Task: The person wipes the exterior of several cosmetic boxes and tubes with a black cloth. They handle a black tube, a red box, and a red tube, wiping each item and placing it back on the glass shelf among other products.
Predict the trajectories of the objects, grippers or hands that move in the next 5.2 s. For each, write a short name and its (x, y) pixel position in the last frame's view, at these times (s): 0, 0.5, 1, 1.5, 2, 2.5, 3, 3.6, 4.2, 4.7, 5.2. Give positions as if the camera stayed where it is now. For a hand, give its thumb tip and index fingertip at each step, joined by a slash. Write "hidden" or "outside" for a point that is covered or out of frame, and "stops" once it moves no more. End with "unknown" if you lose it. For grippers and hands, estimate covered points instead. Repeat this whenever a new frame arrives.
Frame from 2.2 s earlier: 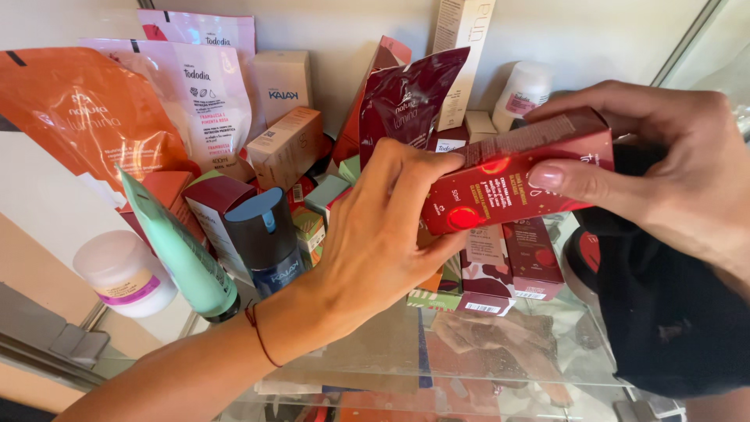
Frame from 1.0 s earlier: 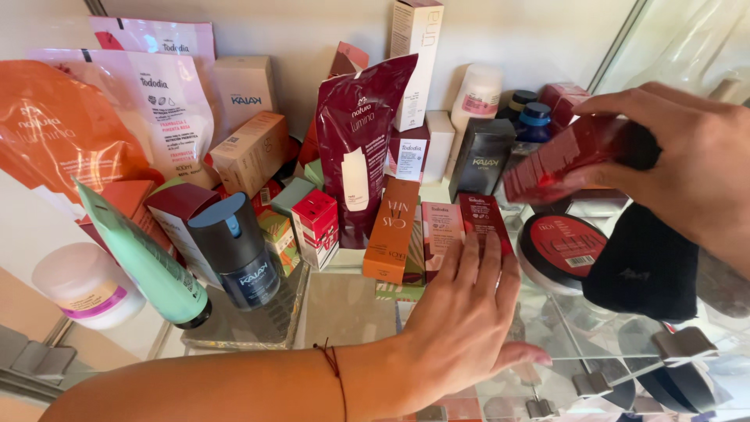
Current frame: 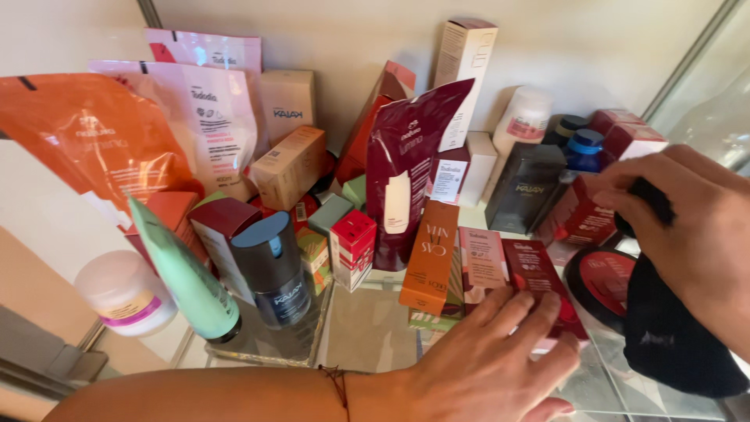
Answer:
black cloth: (674, 322) (583, 256) (612, 265) (673, 206) (625, 309) (626, 302) (620, 321) (606, 322) (605, 323) (603, 315) (598, 309)
red Tododia box: (577, 217) (575, 243) stops
red Tododia box: (541, 287) (541, 311) (582, 356) (560, 197) (555, 210) (552, 236) (519, 250) (505, 233) (502, 251) (511, 223) (512, 223)
left hand: (572, 414)/(564, 346) (591, 380)/(571, 358) outside (523, 271)/(544, 231) (525, 279)/(545, 269) (519, 277)/(517, 249) (500, 285)/(513, 239) (507, 272)/(488, 213) (488, 288)/(471, 242) (511, 261)/(488, 212) (498, 258)/(489, 209)
right hand: (606, 190)/(604, 185) (610, 204)/(564, 163) (668, 205)/(593, 184) (713, 172)/(704, 124) (591, 187)/(564, 183) (564, 261)/(563, 190) (522, 297)/(524, 228) (514, 274)/(522, 218) (524, 279)/(509, 227) (527, 259)/(530, 200) (533, 250)/(534, 196)

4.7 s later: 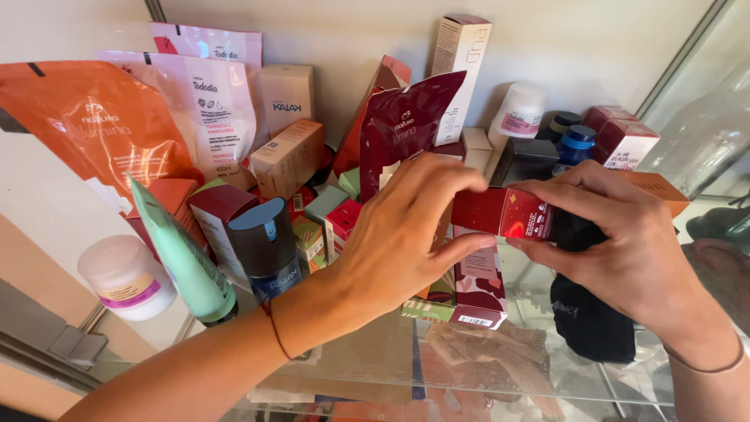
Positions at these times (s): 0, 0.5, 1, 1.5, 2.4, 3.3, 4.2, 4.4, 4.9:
black cloth: (589, 302) (585, 297) (584, 298) (586, 299) (584, 287) (584, 290) (617, 317) (634, 325) (659, 358)
red Tododia box: (502, 213) (503, 214) (501, 227) (502, 222) (528, 192) (526, 196) (526, 228) (528, 231) (538, 247)
red tube with white cap: hidden hidden hidden hidden hidden hidden (451, 168) (432, 152) (437, 173)
left hand: (499, 248)/(476, 199) (487, 247)/(478, 197) (476, 264)/(460, 237) (471, 250)/(455, 231) (490, 232)/(496, 184) (464, 203)/(475, 185) (431, 164)/(438, 155) (399, 147)/(405, 131) (408, 156)/(416, 139)
right hand: (517, 249)/(520, 191) (524, 241)/(524, 187) (527, 246)/(514, 203) (528, 243)/(522, 194) (538, 218)/(554, 161) (532, 227)/(550, 169) (544, 268)/(554, 198) (560, 257)/(574, 183) (547, 261)/(559, 231)

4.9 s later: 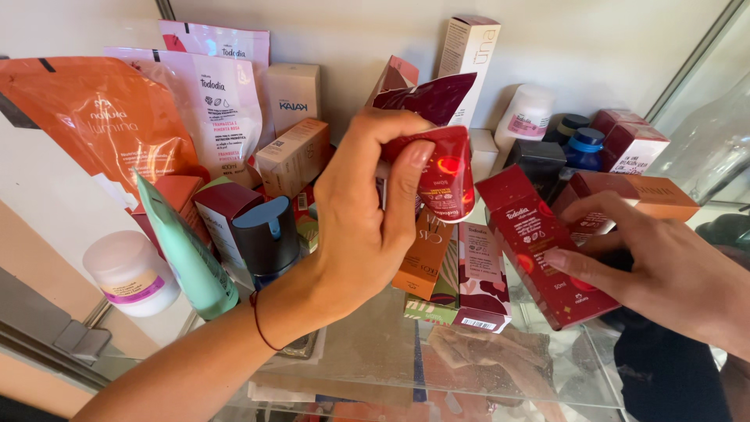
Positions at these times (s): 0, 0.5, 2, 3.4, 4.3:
black cloth: (666, 363) (666, 369) (568, 239) (473, 196) (496, 158)
red Tododia box: (543, 249) (532, 281) (536, 329) stops
red tube with white cap: (443, 172) (458, 193) (476, 156) (517, 179) (507, 137)
left hand: (414, 154)/(423, 138) (438, 172)/(446, 158) (460, 182)/(482, 173) (489, 259)/(489, 190) (445, 172)/(467, 190)
right hand: (552, 264)/(564, 233) (554, 276)/(556, 283) (590, 205)/(605, 129) (495, 267)/(460, 249) (518, 218)/(474, 209)

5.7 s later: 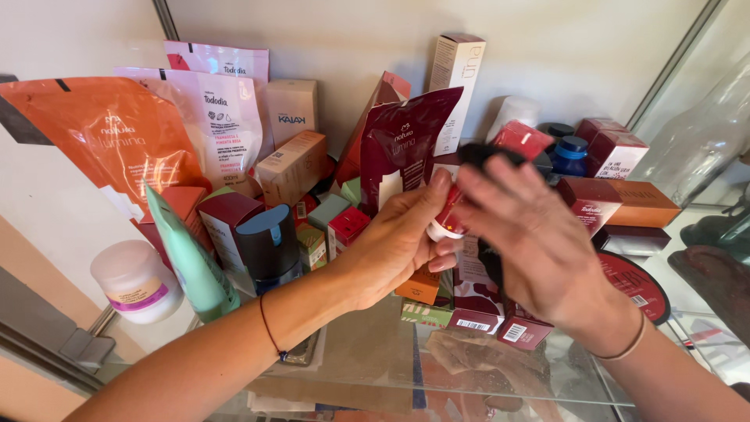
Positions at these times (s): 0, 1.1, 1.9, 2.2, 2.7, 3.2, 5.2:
black cloth: (483, 170) (484, 239) (542, 312) (507, 296) (516, 281) (548, 295) (670, 239)
red tube with white cap: (486, 176) (433, 133) (456, 180) (452, 178) (425, 162) (498, 189) (689, 114)
left hand: (446, 185)/(468, 217) (440, 182)/(458, 169) (471, 220)/(461, 185) (481, 232)/(443, 188) (448, 207)/(418, 174) (490, 247)/(463, 199) (580, 265)/(573, 213)
right hand: (501, 221)/(460, 215) (508, 265)/(476, 252) (491, 240)/(469, 193) (480, 241)/(485, 206) (500, 216)/(506, 194) (550, 216)/(547, 167) outside

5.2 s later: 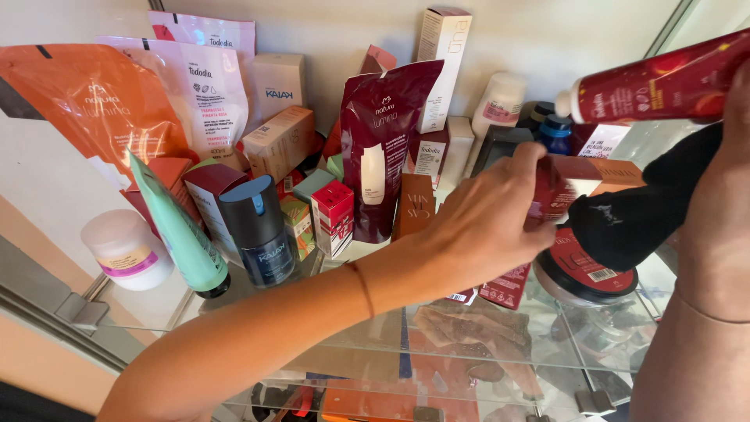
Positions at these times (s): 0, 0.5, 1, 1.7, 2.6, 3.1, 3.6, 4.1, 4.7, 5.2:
black cloth: (639, 209) (646, 220) (652, 231) (625, 248) (582, 266) (570, 265) (564, 265) (572, 269) (545, 252) (550, 183)
red Tododia box: (506, 281) (561, 218) (527, 194) (523, 186) (500, 186) (504, 190) (505, 193) (488, 192) (502, 174) (470, 150)
red tube with white cap: (662, 86) (650, 115) (640, 139) (560, 166) hidden hidden hidden hidden hidden hidden
left hand: (550, 232)/(545, 183) (527, 250)/(558, 198) (492, 205)/(526, 173) (512, 213)/(527, 141) (513, 196)/(498, 156) (517, 206)/(506, 138) (519, 211)/(496, 142) (506, 194)/(485, 149) (483, 132)/(526, 136) (434, 131)/(469, 147)

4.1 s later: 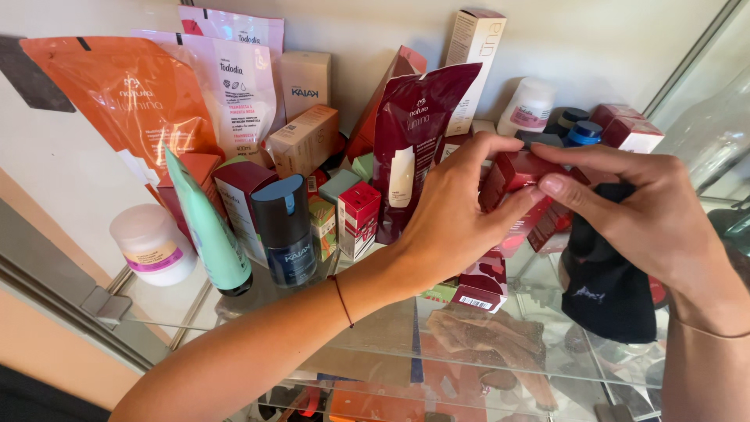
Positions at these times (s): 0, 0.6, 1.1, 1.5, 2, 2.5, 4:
black cloth: (607, 278) (578, 260) (590, 190) (413, 171) (432, 159) (568, 177) (510, 201)
red Tododia box: (518, 197) (534, 178) (500, 151) (493, 133) (483, 132) (503, 170) (475, 178)
left hand: (544, 199)/(521, 153) (524, 136)/(561, 141) (469, 133)/(500, 150) (464, 153)/(483, 182) (447, 164)/(464, 159) (469, 144)/(503, 165) (476, 158)/(481, 134)
right hand: (547, 196)/(538, 157) (602, 140)/(585, 118) (615, 157)/(648, 132) (404, 242)/(385, 221) (460, 227)/(422, 205) (616, 110)/(610, 57) (514, 165)/(502, 152)

